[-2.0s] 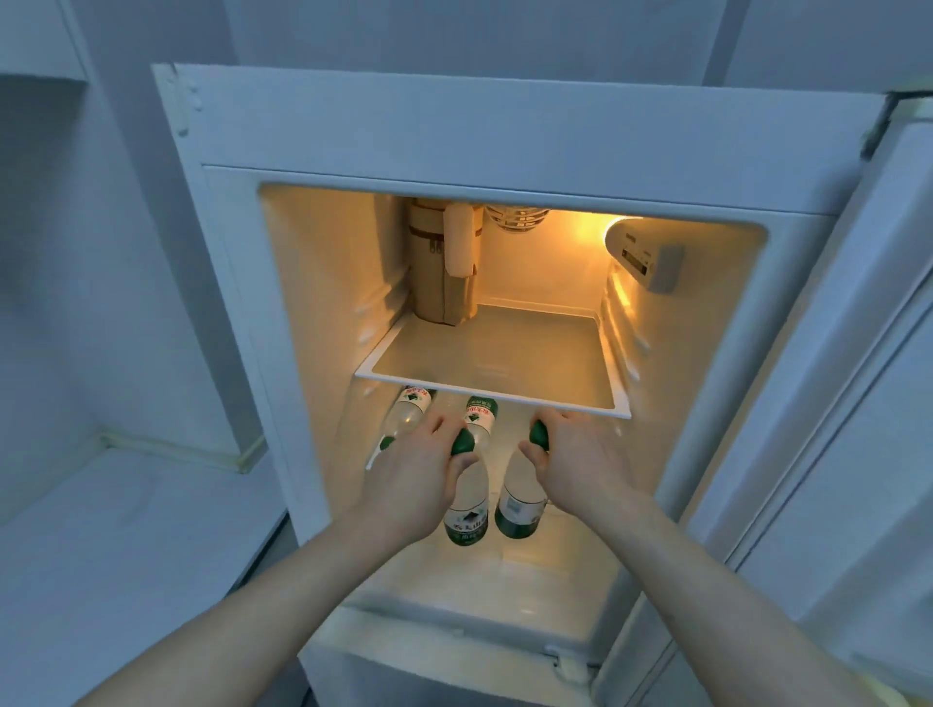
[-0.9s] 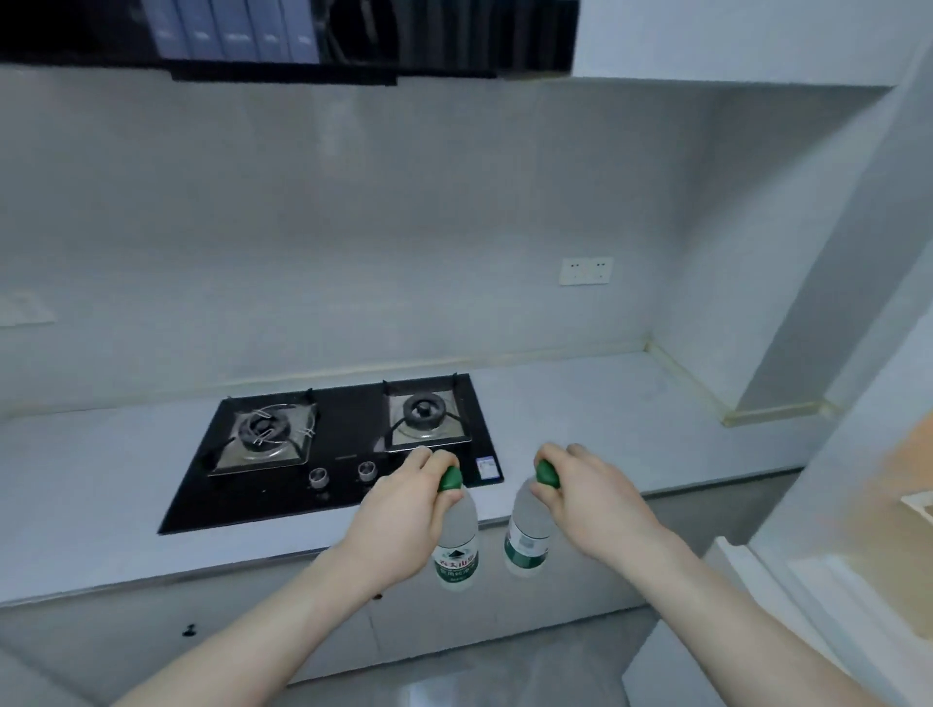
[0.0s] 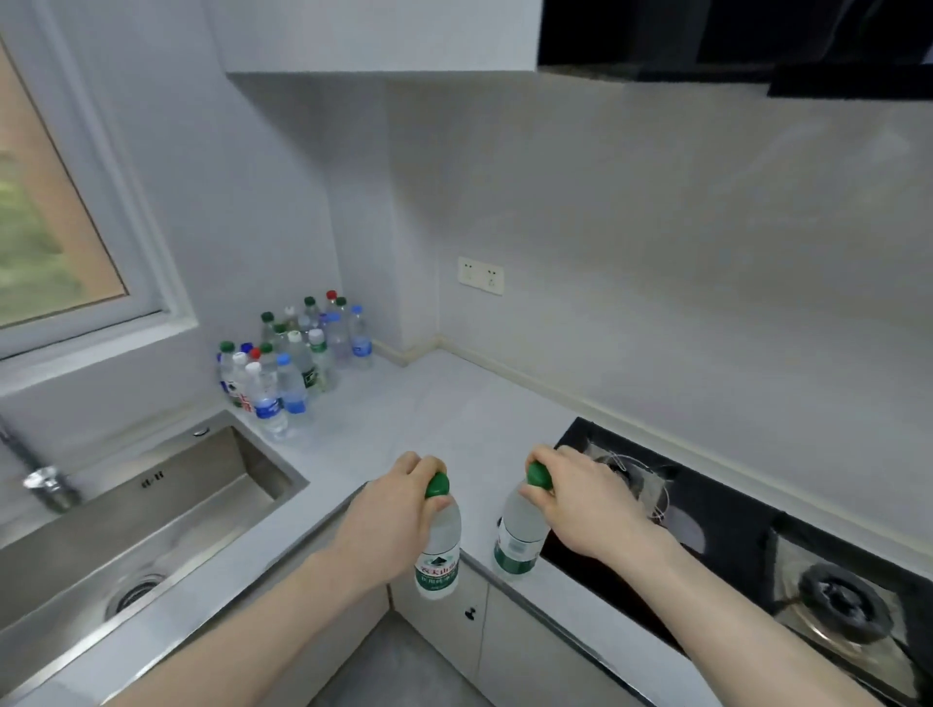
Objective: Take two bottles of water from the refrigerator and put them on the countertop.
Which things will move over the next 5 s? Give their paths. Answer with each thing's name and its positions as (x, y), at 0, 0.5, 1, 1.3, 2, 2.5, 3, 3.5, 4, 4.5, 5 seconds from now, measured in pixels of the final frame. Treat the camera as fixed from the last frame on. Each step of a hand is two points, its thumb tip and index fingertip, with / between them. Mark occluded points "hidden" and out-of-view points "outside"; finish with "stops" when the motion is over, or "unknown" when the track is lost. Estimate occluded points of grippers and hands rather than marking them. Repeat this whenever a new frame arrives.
green-capped water bottle with label: (437, 542) (360, 455) (303, 396) (307, 382) (321, 366) (313, 366) (311, 363) (309, 366) (309, 366) hidden hidden
green-capped water bottle with label: (523, 525) (428, 427) (363, 382) (362, 371) (346, 356) (331, 361) (327, 356) (327, 357) (327, 357) hidden hidden
left hand: (446, 488)/(442, 475) (354, 408)/(348, 401) (306, 362)/(302, 357) (311, 349)/(306, 343) (317, 346)/(312, 338) (304, 345)/(299, 340) (307, 342)/(300, 332) (316, 331)/(317, 311) (380, 358)/(397, 342) (491, 430)/(536, 415) outside
right hand: (520, 480)/(533, 474) (417, 388)/(428, 384) (357, 350)/(365, 347) (353, 339)/(360, 337) (339, 336)/(345, 331) (322, 339)/(327, 335) (323, 332)/(318, 325) (351, 331)/(354, 309) (407, 378)/(428, 349) (533, 493)/(581, 455) outside

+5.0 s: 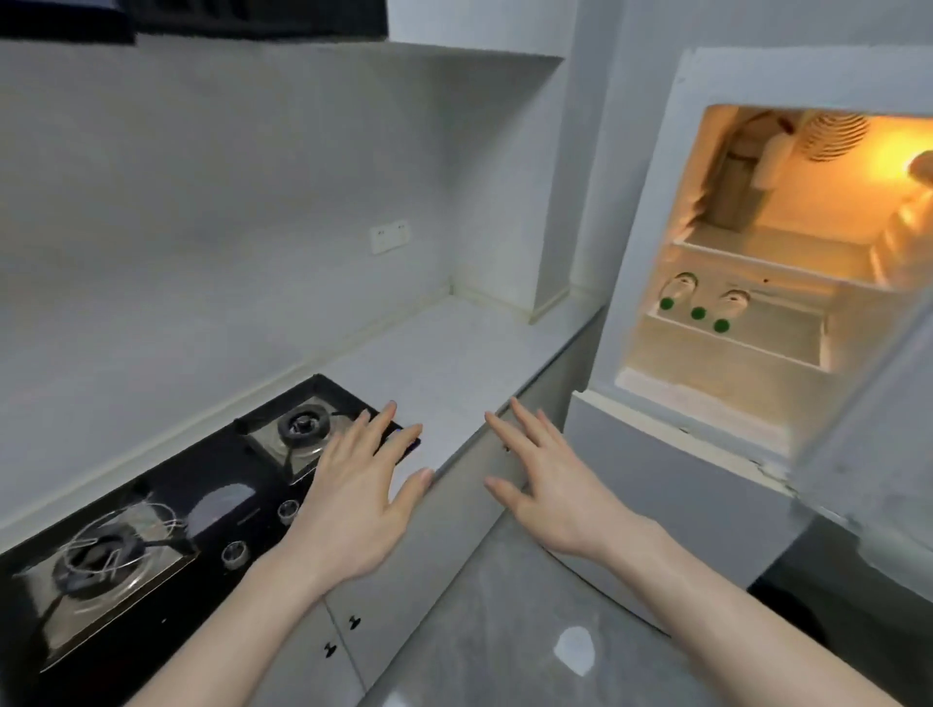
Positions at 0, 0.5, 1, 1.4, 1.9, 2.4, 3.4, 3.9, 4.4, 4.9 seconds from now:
green-capped water bottle without label: (706, 302) (706, 302) (706, 302) (706, 302) (706, 302) (707, 302) (691, 293) (711, 282) (648, 307) (536, 366)
green-capped water bottle with label: (730, 309) (730, 309) (730, 309) (730, 309) (730, 309) (731, 309) (752, 302) (757, 289) (692, 322) (571, 363)
left hand: (425, 464)/(420, 418) (617, 348)/(612, 326) (658, 307)/(662, 294) (697, 297)/(696, 289) (711, 300)/(704, 295) (711, 301)/(697, 304) (707, 294)/(694, 294) (733, 268)/(723, 266) (668, 286)/(657, 288) (542, 330)/(527, 333)
right hand: (487, 473)/(491, 405) (672, 386)/(685, 337) (706, 324)/(724, 294) (741, 313)/(757, 291) (737, 311)/(751, 296) (718, 312)/(746, 297) (757, 305)/(769, 286) (766, 265)/(769, 265) (688, 289)/(697, 290) (562, 334)/(566, 331)

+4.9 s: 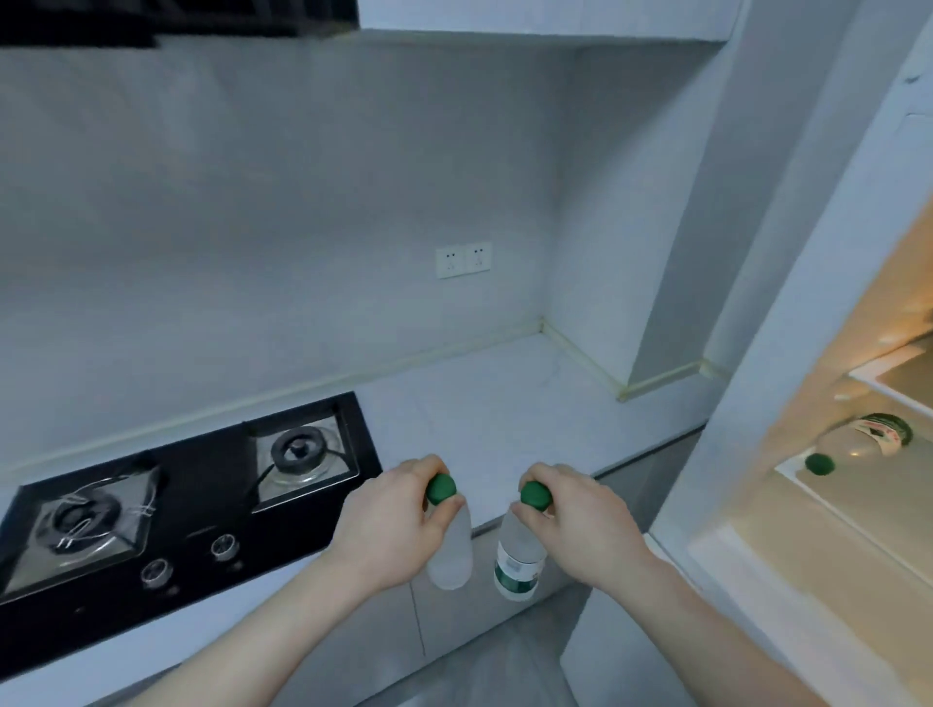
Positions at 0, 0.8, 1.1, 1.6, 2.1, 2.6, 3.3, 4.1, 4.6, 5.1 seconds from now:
green-capped water bottle without label: (448, 539) outside outside outside outside outside outside outside outside outside
green-capped water bottle with label: (522, 547) (107, 600) outside outside outside outside outside outside outside outside
left hand: (462, 492)/(444, 485) outside outside outside outside outside outside outside outside outside
right hand: (512, 500)/(526, 495) (41, 572)/(65, 553) outside outside outside outside outside outside outside outside

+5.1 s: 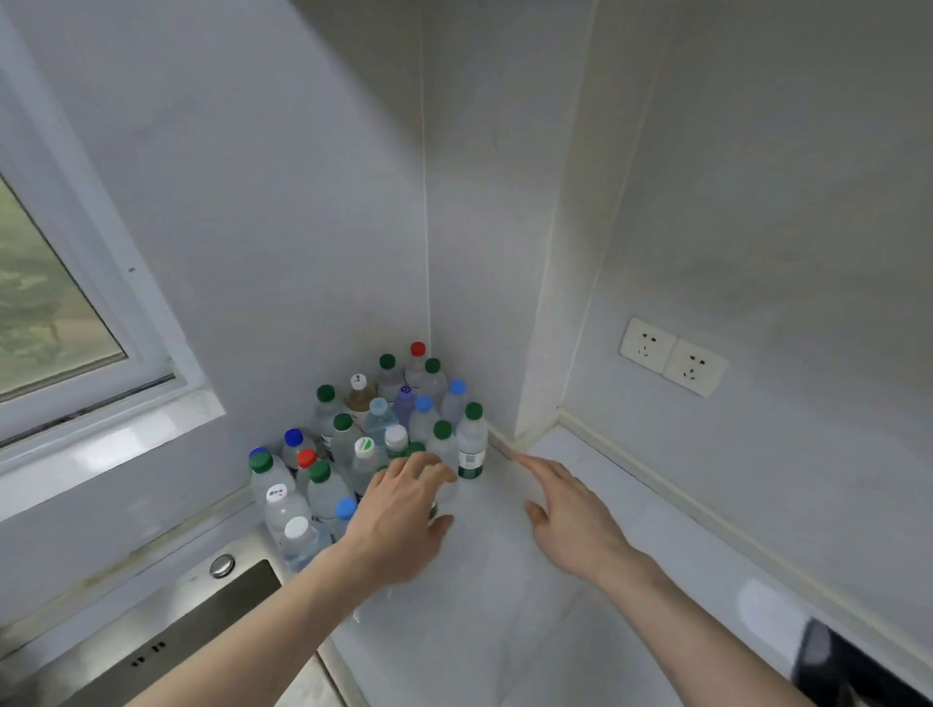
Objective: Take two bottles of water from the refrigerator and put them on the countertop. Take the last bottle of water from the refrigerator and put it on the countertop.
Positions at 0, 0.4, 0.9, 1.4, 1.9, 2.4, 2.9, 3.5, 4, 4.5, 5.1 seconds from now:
left hand: (454, 507)/(458, 464) (521, 646)/(545, 579) outside unknown
right hand: (533, 499)/(521, 447) (623, 689)/(632, 604) outside unknown

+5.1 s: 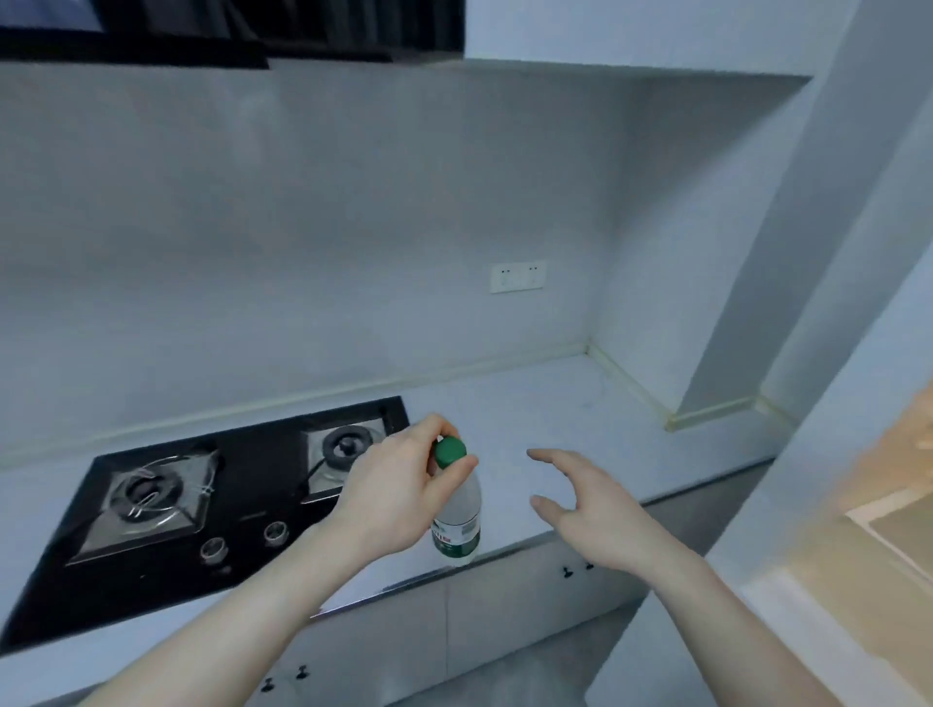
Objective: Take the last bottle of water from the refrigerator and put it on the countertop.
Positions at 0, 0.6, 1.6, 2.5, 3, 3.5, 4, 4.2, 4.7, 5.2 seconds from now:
green-capped water bottle with label: (455, 503) outside outside outside outside outside outside outside outside outside
left hand: (473, 455)/(454, 449) outside outside outside outside outside outside outside outside outside
right hand: (537, 492)/(530, 448) (76, 567)/(65, 515) outside outside outside outside outside outside outside outside

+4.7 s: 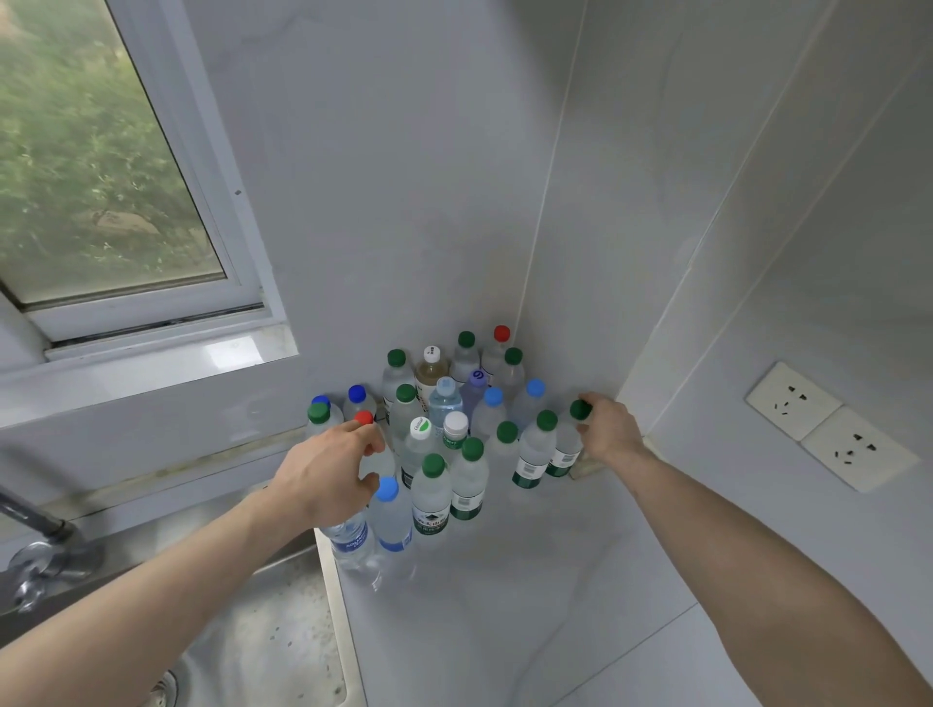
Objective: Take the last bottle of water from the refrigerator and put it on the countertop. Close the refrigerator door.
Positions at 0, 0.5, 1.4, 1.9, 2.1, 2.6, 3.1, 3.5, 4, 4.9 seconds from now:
green-capped water bottle with label: (567, 440) (564, 447) (498, 573) hidden hidden hidden hidden hidden hidden hidden
left hand: (378, 468)/(383, 438) (361, 506)/(368, 467) outside unknown
right hand: (584, 426)/(581, 405) (580, 461)/(579, 413) outside unknown

